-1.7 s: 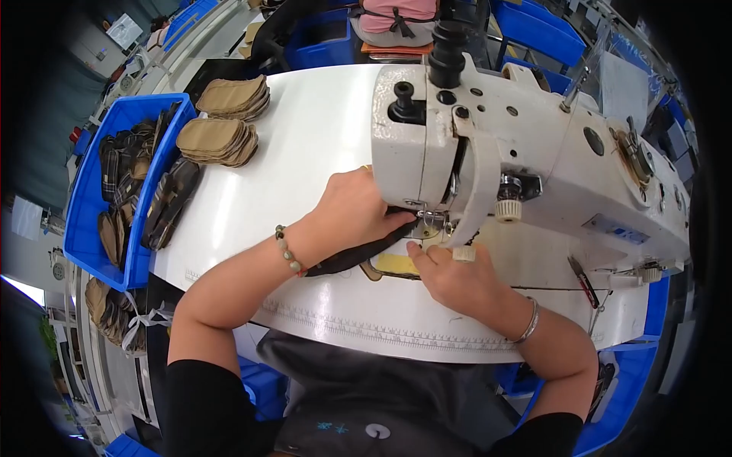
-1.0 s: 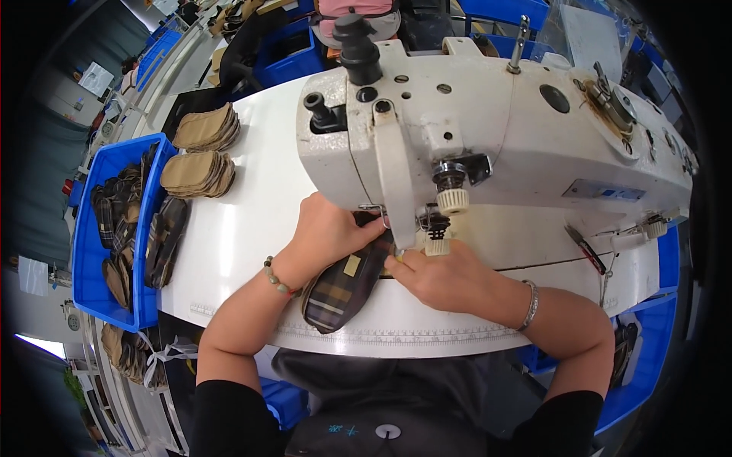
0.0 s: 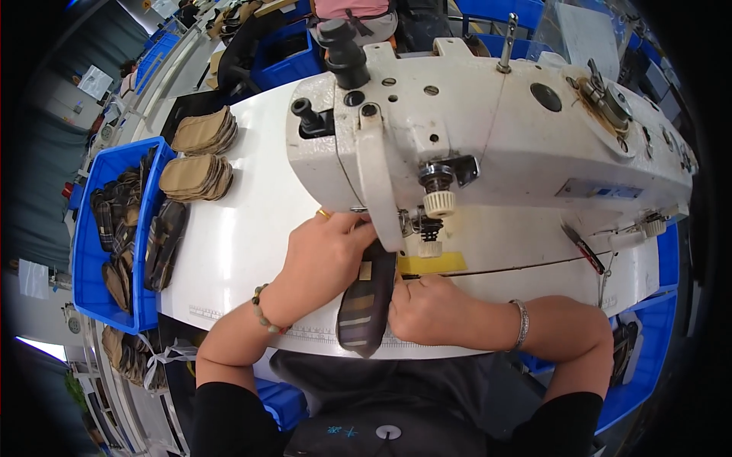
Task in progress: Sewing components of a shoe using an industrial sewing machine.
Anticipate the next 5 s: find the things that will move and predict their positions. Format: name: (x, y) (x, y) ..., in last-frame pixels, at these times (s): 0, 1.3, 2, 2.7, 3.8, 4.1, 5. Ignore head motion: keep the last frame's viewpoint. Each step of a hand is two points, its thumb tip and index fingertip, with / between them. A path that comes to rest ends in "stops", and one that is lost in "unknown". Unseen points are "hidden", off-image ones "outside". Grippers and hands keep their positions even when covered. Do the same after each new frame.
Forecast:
dark plaid shoe piece with tan lining: (368, 288) (365, 256) (366, 238) (364, 229) (359, 210) (359, 199) (360, 191)
left hand: (361, 246)/(373, 224) (372, 306)/(391, 276) (377, 284)/(393, 255) (375, 280)/(391, 257) (375, 247)/(384, 229) (371, 238)/(378, 226) (376, 229)/(377, 226)
right hand: (405, 310)/(410, 296) (402, 331)/(413, 332) (403, 309)/(409, 310) (410, 302)/(403, 286) (409, 276)/(401, 261) (408, 259)/(407, 247) (412, 231)/(409, 223)

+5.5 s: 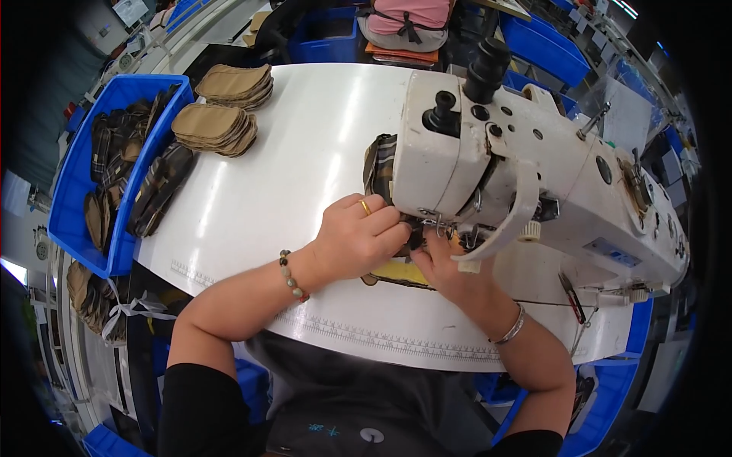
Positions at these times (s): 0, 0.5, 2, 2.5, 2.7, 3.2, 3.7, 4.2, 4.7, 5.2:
dark plaid shoe piece with tan lining: (385, 189) (393, 190) (391, 186) (389, 191) (386, 196) (387, 193) (389, 177) (389, 176) (395, 173) (394, 172)
left hand: (391, 238)/(394, 234) (382, 237)/(385, 216) (406, 251)/(413, 236) (402, 243)/(407, 233) (399, 251)/(403, 238) (400, 252)/(403, 240) (407, 239)/(410, 224) (411, 235)/(413, 218) (411, 238)/(406, 222) (405, 238)/(408, 228)
right hand: (429, 246)/(431, 235) (427, 245)/(430, 241) (418, 253)/(419, 244) (416, 275)/(415, 259) (419, 280)/(412, 259) (419, 285)/(414, 260) (423, 267)/(418, 251) (429, 249)/(431, 248) (429, 250)/(421, 237) (434, 249)/(425, 235)

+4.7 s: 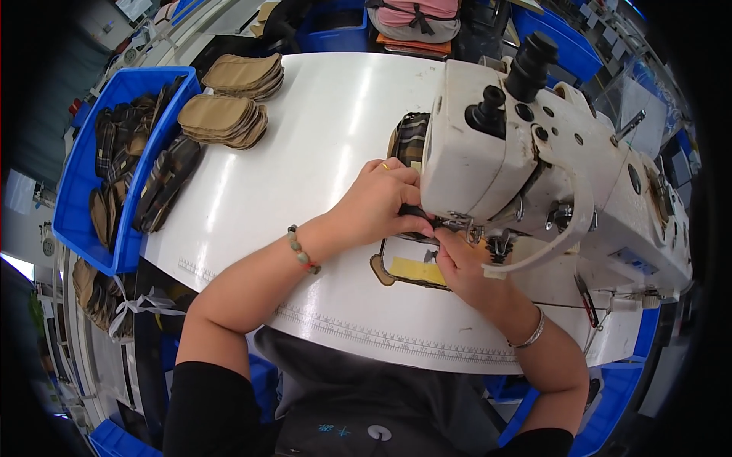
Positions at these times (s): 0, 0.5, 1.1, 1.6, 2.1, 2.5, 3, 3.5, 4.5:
dark plaid shoe piece with tan lining: (411, 167) (410, 166) (405, 166) (403, 165) (398, 163) (396, 161) (404, 229) (387, 216) (348, 186)
left hand: (427, 236)/(421, 219) (422, 236)/(424, 225) (421, 235)/(425, 221) (421, 238)/(428, 222) (421, 238)/(427, 221) (424, 237)/(429, 221) (417, 235)/(428, 208) (396, 223)/(403, 179) (414, 226)/(425, 196)
right hand: (444, 247)/(437, 234) (449, 246)/(441, 232) (451, 252)/(444, 234) (455, 247)/(455, 252) (444, 248)/(440, 245) (445, 245)/(444, 249) (440, 270)/(430, 247) (428, 278)/(434, 278) (421, 282)/(412, 256)

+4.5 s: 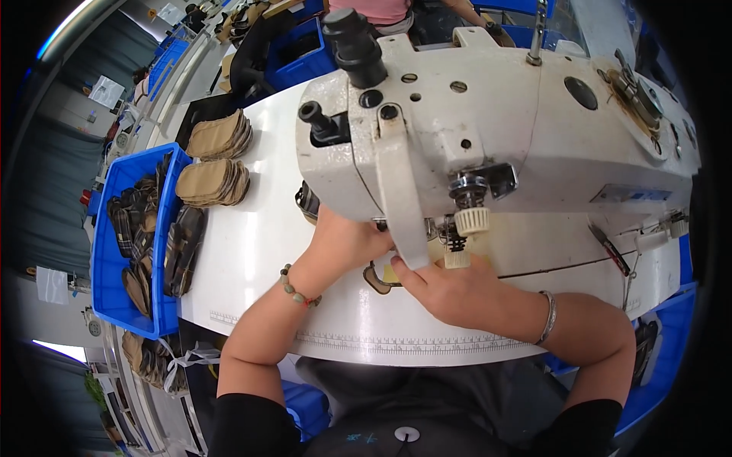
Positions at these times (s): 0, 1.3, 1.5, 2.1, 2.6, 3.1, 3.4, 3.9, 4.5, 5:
dark plaid shoe piece with tan lining: (326, 211) (328, 222) (325, 224) (328, 234) (338, 233) stops
left hand: (402, 229)/(402, 197) (408, 219)/(395, 215) (411, 217)/(396, 215) (397, 256)/(399, 243) (400, 262)/(410, 245) (403, 262)/(412, 242) (406, 258)/(418, 237) (399, 258)/(405, 237) (396, 258)/(410, 240) (399, 259)/(412, 238)
right hand: (424, 281)/(406, 259) (421, 286)/(415, 269) (423, 286)/(416, 269) (427, 288)/(428, 286) (428, 286)/(417, 267) (426, 279)/(415, 263) (429, 282)/(415, 264) (435, 274)/(421, 257) stops

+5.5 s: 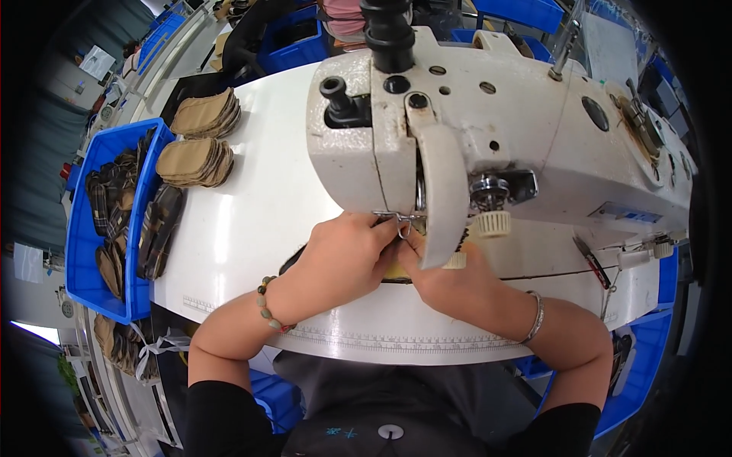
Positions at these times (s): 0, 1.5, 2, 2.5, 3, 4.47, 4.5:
dark plaid shoe piece with tan lining: (326, 254) (363, 270) (350, 272) (355, 266) (349, 276) (362, 287) (362, 287)
left hand: (387, 255)/(393, 231) (367, 250)/(363, 222) (365, 242)/(373, 232) (365, 240)/(388, 229) (374, 247)/(394, 229) (388, 250)/(394, 234) (389, 250)/(394, 234)
right hand: (423, 263)/(409, 243) (418, 270)/(384, 243) (418, 270)/(395, 248) (416, 272)/(392, 251) (418, 273)/(398, 254) (420, 268)/(406, 248) (420, 267)/(406, 247)

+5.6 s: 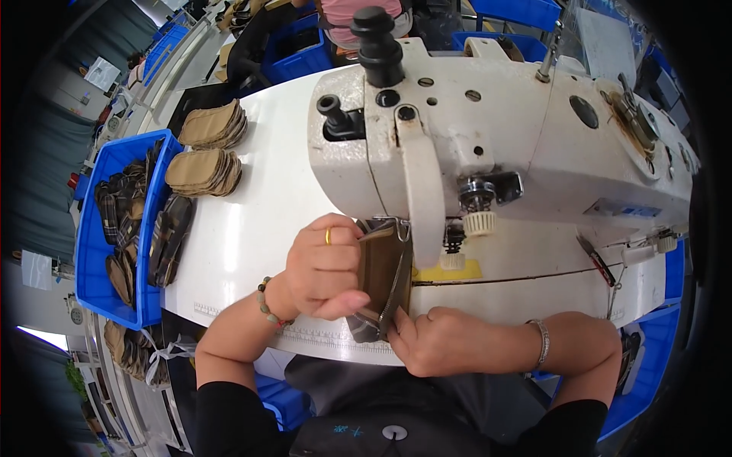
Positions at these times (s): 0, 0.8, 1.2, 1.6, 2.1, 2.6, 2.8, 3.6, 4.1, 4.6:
dark plaid shoe piece with tan lining: (381, 280) (380, 276) (381, 273) (384, 274) (383, 274) (389, 258) (389, 255) (390, 241) (367, 230) (377, 237)
left hand: (375, 288)/(342, 285) (374, 274)/(390, 258) (377, 273)/(389, 260) (379, 303)/(400, 280) (393, 309)/(404, 287) (391, 272)/(409, 252) (393, 268)/(404, 251) (393, 264)/(404, 256) (384, 271)/(390, 259) (387, 264)/(397, 255)
right hand: (411, 338)/(398, 320) (420, 285)/(428, 288) (407, 316)/(415, 297) (417, 333)/(422, 324) (417, 341)/(421, 326) (418, 307)/(419, 291) (419, 305)/(420, 288) (417, 302)/(413, 283) (419, 296)/(409, 273) (415, 301)/(407, 280)

